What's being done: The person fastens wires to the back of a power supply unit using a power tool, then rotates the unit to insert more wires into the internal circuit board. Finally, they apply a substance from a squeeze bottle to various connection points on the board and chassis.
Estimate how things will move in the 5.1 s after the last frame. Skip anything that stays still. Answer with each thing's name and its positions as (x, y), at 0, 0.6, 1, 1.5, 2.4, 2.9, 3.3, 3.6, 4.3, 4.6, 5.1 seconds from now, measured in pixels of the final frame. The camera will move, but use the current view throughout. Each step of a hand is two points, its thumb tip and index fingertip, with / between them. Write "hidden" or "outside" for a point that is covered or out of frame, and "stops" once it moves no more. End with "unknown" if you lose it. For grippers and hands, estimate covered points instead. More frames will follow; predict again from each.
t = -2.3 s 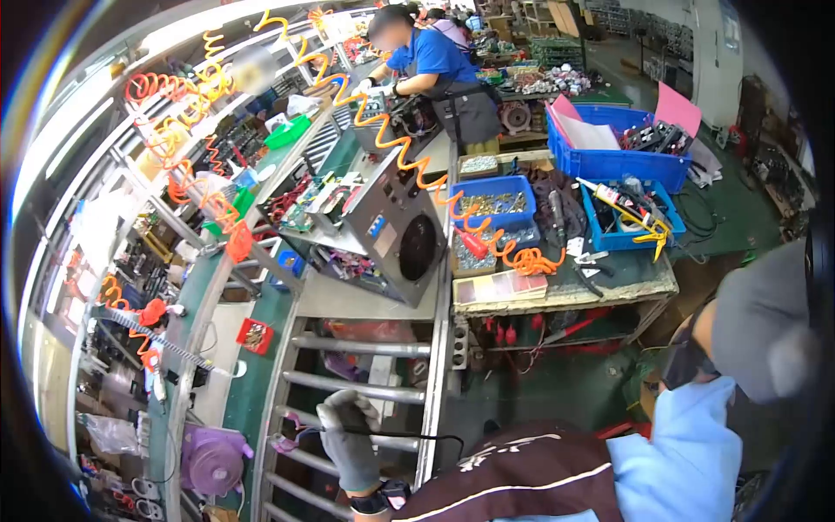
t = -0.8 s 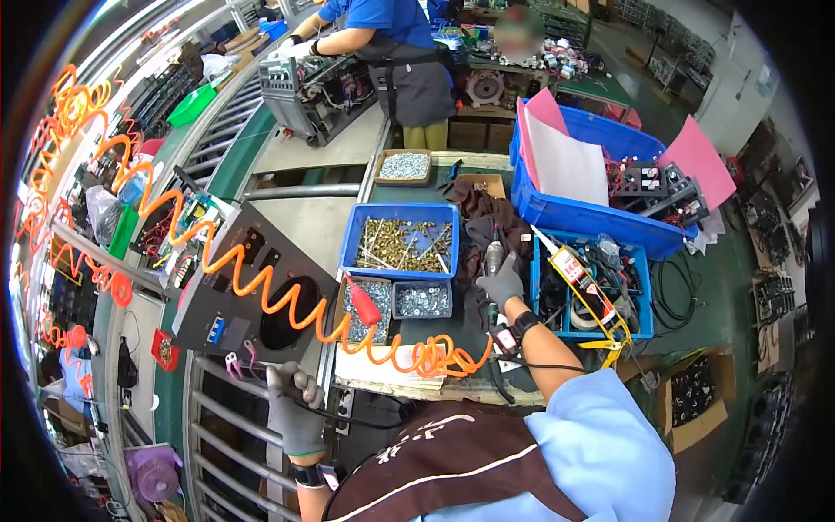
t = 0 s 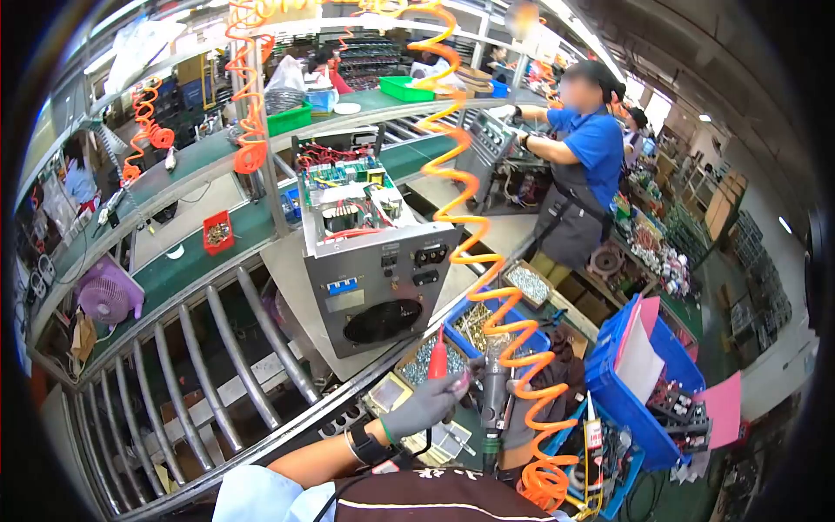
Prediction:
black cable with purple terminals: (437, 411) (441, 391) (442, 317) (446, 310) (439, 307) (438, 309) (437, 306) (436, 310) (433, 314) (422, 308) (424, 308)
pneumatic screwdriver: (493, 398) (507, 369) (507, 349) (494, 339) (498, 353) (485, 343) (484, 343) (492, 352) (473, 347) (470, 349) (496, 364)
left hand: (468, 387)/(469, 394) (448, 353)/(456, 369) (431, 268)/(449, 277) (442, 261)/(451, 260) (429, 259)/(443, 261) (433, 261)/(446, 266) (426, 259)/(445, 264) (430, 259)/(443, 268) (427, 264)/(436, 271) (412, 265)/(428, 274) (438, 278)/(443, 281)
right hand: (510, 380)/(484, 364) (524, 361)/(491, 351) (521, 357)/(487, 341) (502, 347)/(477, 326) (503, 368)/(480, 343) (492, 353)/(470, 333) (488, 353)/(465, 335) (504, 367)/(476, 350) (479, 359)/(457, 334) (475, 359)/(455, 338) (507, 382)/(481, 354)

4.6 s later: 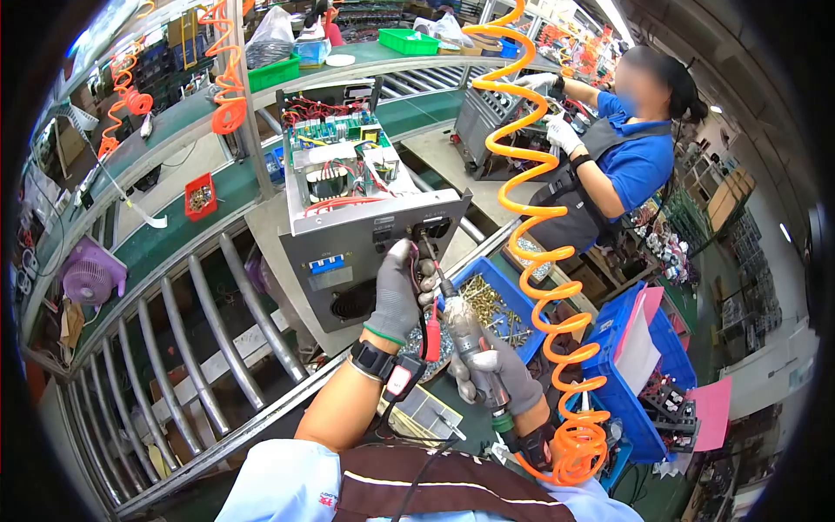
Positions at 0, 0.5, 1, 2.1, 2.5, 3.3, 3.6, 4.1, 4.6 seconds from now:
black cable with purple terminals: (417, 294) (419, 291) (424, 288) (420, 290) (421, 287) (417, 309) (406, 309) (350, 337) (285, 362)
pneumatic screwdriver: (472, 350) (500, 371) (503, 365) (485, 352) (483, 348) (478, 408) (475, 415) (455, 441) (397, 504)
gray open power supply unit: (357, 213) (357, 213) (357, 213) (357, 213) (357, 213) (357, 213) (357, 213) (245, 282) (176, 323)
left hand: (407, 242)/(426, 253) (437, 257)/(442, 260) (441, 256)/(438, 256) (431, 251)/(426, 250) (424, 249)/(426, 251) (407, 306)/(408, 300) (390, 297)/(401, 305) (323, 332)/(333, 332) (274, 378)/(285, 368)
right hand: (477, 361)/(455, 331) (512, 391)/(484, 352) (515, 379)/(487, 352) (488, 365)/(470, 335) (484, 360)/(464, 330) (477, 415)/(454, 392) (473, 419)/(455, 403) (456, 457)/(420, 425) (406, 508)/(388, 504)

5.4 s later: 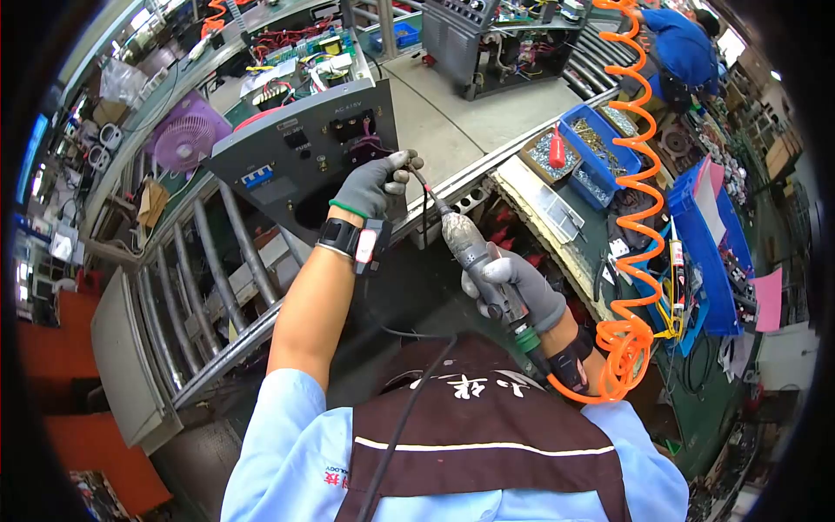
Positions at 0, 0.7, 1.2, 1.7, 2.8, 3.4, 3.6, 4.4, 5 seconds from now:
black cable with purple terminals: (402, 163) (370, 193) (355, 191) (347, 204) (349, 193) (347, 194) (351, 191) stops
pneumatic screwdriver: (485, 270) (441, 301) (386, 323) (361, 309) (335, 280) (351, 325) (356, 326) (379, 324) (373, 299)
left hand: (401, 151)/(409, 154) (352, 189)/(365, 182) (341, 160)/(343, 162) (340, 167)/(337, 167) (312, 194)/(323, 191) (311, 186)/(323, 189) (329, 187)/(335, 194) (335, 187)/(359, 188) (333, 159)/(333, 164)
right hand: (490, 271)/(462, 256) (460, 324)/(426, 283) (407, 359)/(392, 299) (371, 344)/(371, 282) (348, 305)/(357, 251) (352, 357)/(359, 296) (357, 358)/(376, 282) (396, 349)/(383, 305) (387, 343)/(381, 276)

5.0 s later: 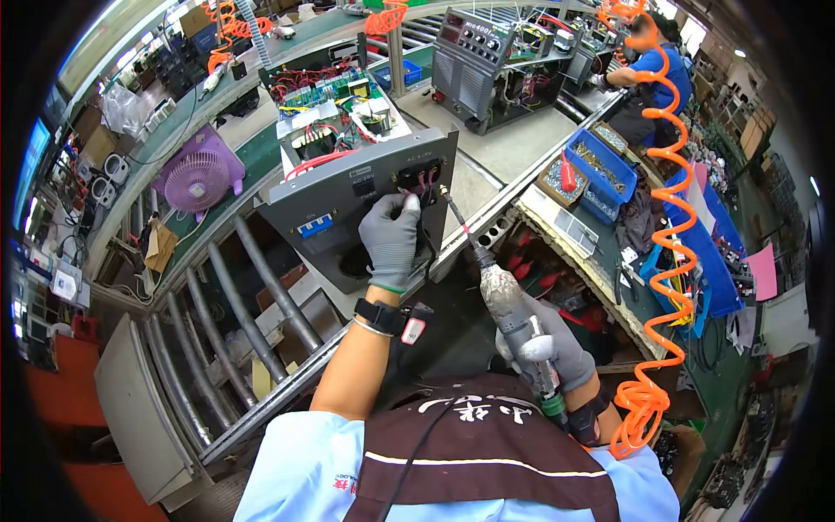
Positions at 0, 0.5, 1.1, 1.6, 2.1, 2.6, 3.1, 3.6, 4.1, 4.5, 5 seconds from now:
black cable with purple terminals: (424, 232) (420, 234) (424, 228) (427, 229) (477, 208) stops
pneumatic screwdriver: (514, 320) (484, 304) (482, 302) (471, 293) (589, 292) (633, 222) (636, 221) stops
gray open power supply unit: (350, 164) (350, 164) (350, 164) (350, 164) (414, 157) (399, 152) (410, 150) (401, 165) (413, 168) (445, 163) (456, 134)
metal tweezers: hidden hidden hidden hidden hidden hidden hidden hidden hidden (604, 240) (582, 234)
left hand: (412, 197)/(408, 202) (409, 196)/(405, 206) (413, 196)/(409, 204) (423, 190)/(419, 198) (327, 230)/(312, 219) (269, 207)/(277, 192) (275, 196)/(290, 183) (288, 178)/(298, 171) (307, 171)/(319, 171) (324, 167)/(329, 168) (335, 173)/(331, 170)
right hand: (533, 354)/(493, 303) (486, 328)/(464, 285) (490, 320)/(461, 287) (462, 315)/(453, 272) (594, 274)/(581, 271) (630, 213)/(636, 210) (652, 205)/(655, 205) (464, 140)/(454, 136) (479, 112)/(465, 107) (508, 184)/(506, 176) (584, 240)/(584, 237)

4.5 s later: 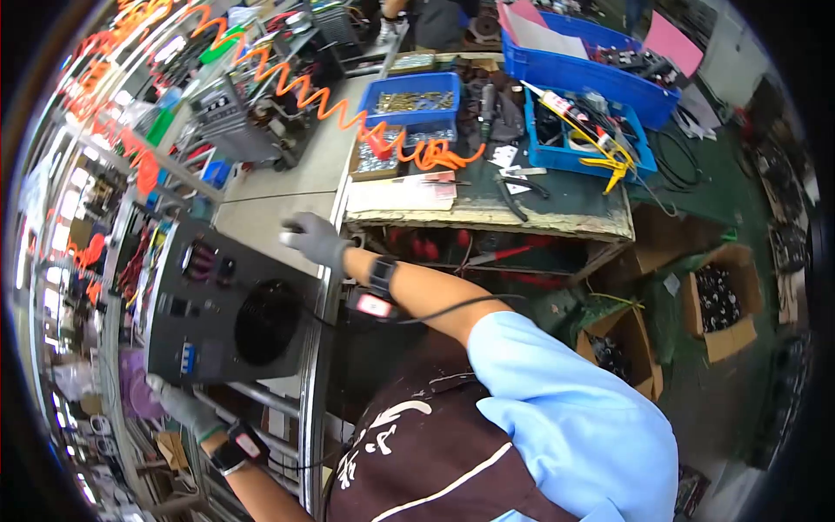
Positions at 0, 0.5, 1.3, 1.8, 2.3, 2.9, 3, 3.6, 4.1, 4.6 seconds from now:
gray open power supply unit: (196, 300) (189, 284) (171, 304) (164, 305) (163, 307) (154, 317) (149, 322) (160, 310) (160, 301) (160, 297)
metal tweezers: (437, 181) (438, 180) (158, 313) (151, 311) (152, 308) (150, 304) (152, 305) (144, 300) (149, 290) (154, 287)
left hand: (144, 378)/(159, 362) (153, 374)/(160, 362) (168, 306)/(153, 294) (163, 300)/(162, 273) (162, 292)/(165, 283) (147, 304)/(144, 286) (141, 310)/(136, 293) (165, 311)/(152, 292) (169, 303)/(155, 292) (167, 300)/(154, 292)
right hand: (282, 238)/(286, 225) (451, 181)/(449, 178) (200, 299)/(200, 288) (193, 295)/(194, 284) (194, 298)/(193, 283) (177, 288)/(179, 282) (178, 287)/(179, 281) (176, 289)/(175, 290) (176, 284)/(177, 287) (177, 282)/(180, 285)

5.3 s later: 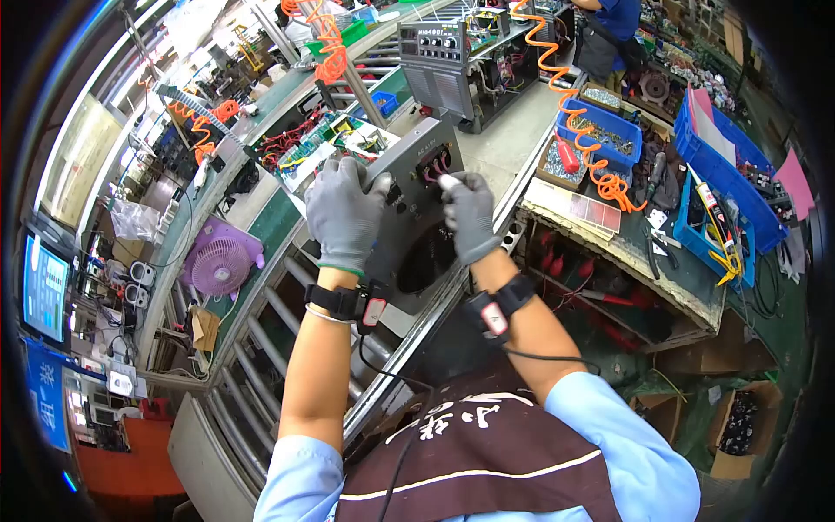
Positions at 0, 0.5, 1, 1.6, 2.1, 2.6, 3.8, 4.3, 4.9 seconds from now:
gray open power supply unit: (376, 189) (384, 183) (380, 185) (380, 188) (389, 189) (387, 187) (333, 192) (337, 177) (335, 172)
metal tweezers: (451, 179) (509, 195) (486, 202) (598, 211) hidden hidden hidden hidden hidden
left hand: (383, 179)/(359, 177) (379, 180)/(355, 177) (381, 180)/(357, 175) (332, 185)/(334, 166) (296, 232)/(310, 213) (296, 228)/(312, 213) (213, 277)/(212, 279) (333, 209)/(300, 226) (246, 213)/(232, 230)
right hand: (446, 180)/(450, 177) (488, 199)/(490, 199) (464, 211)/(463, 210) (601, 222)/(599, 218) (636, 216)/(637, 212) (577, 211)/(576, 200) (399, 121)/(389, 104) (374, 99)/(368, 96) (445, 112)/(438, 99)

